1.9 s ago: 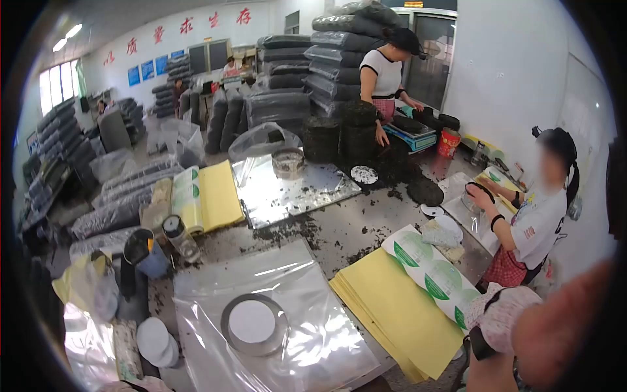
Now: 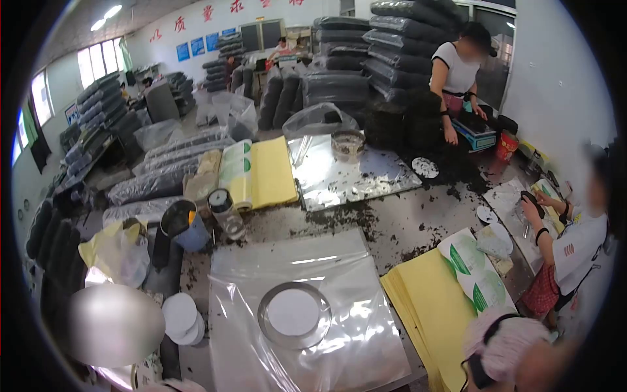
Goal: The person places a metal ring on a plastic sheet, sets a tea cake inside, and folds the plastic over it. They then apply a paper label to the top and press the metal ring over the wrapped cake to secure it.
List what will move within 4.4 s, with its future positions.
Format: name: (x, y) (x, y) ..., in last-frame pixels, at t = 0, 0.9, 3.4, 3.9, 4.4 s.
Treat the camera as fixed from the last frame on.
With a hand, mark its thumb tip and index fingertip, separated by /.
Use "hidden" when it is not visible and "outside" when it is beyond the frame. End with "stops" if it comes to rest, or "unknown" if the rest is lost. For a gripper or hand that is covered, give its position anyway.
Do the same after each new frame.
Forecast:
right hand: (454, 320)/(457, 274) (486, 335)/(494, 324) unknown

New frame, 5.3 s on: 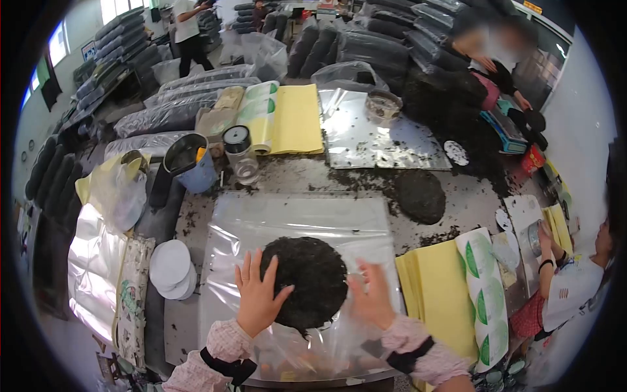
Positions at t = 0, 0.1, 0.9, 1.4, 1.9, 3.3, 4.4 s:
dark round tea cake: (420, 196) (420, 196) (420, 196) (420, 196) (297, 259) (304, 285) (314, 284)
left hand: (293, 294)/(273, 257) (296, 305)/(276, 250) (298, 312)/(301, 263) (306, 311)/(318, 263) (239, 244)/(265, 232) (209, 287)/(208, 283) (307, 291)/(310, 275)
right hand: (340, 288)/(354, 258) (324, 303)/(341, 245) (310, 286)/(307, 258) (394, 201)/(399, 184) (327, 291)/(308, 274) (407, 281)/(409, 267) (326, 248)/(329, 234)

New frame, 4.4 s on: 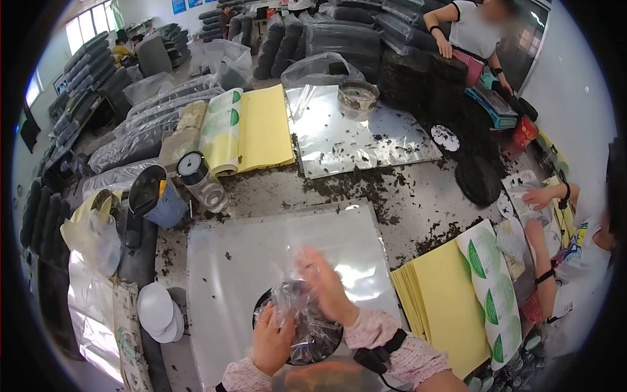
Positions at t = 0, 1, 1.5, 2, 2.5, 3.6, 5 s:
metal ring: (298, 322) (298, 322) (298, 322) (298, 322) (298, 322) (298, 322) (286, 353)
dark round tea cake: (299, 322) (301, 325) (314, 329) (302, 327) (298, 327) (288, 327) hidden
clear plastic sheet: (296, 309) (290, 310) (280, 309) (295, 309) (300, 316) (304, 304) hidden
round green and white label: hidden hidden (512, 336) (501, 299) (286, 318) (284, 325) hidden
left hand: (293, 329)/(294, 313) (316, 344)/(304, 310) (325, 345)/(309, 308) (317, 341)/(305, 309) (314, 344)/(313, 319) (308, 365)/(310, 355) outside
right hand: (303, 288)/(305, 269) (323, 321)/(327, 318) (494, 356)/(503, 347) (500, 320)/(505, 308) (294, 347)/(298, 296) (286, 347)/(276, 318) outside/(313, 376)

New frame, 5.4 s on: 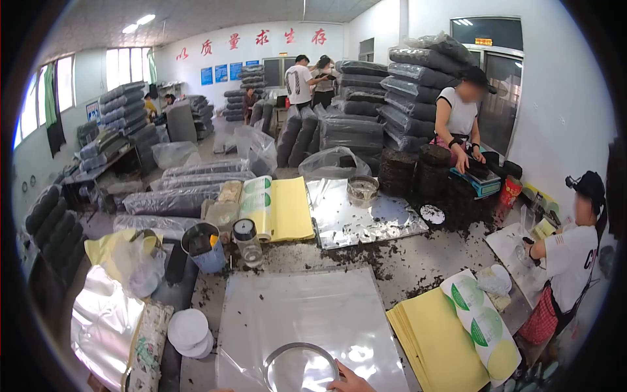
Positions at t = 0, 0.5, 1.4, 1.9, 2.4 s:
metal ring: (302, 370) outside (304, 340) stops
clear plastic sheet: (306, 331) (305, 344) stops
left hand: outside outside (205, 325)/(198, 310) unknown
right hand: outside/(327, 384) outside outside unknown

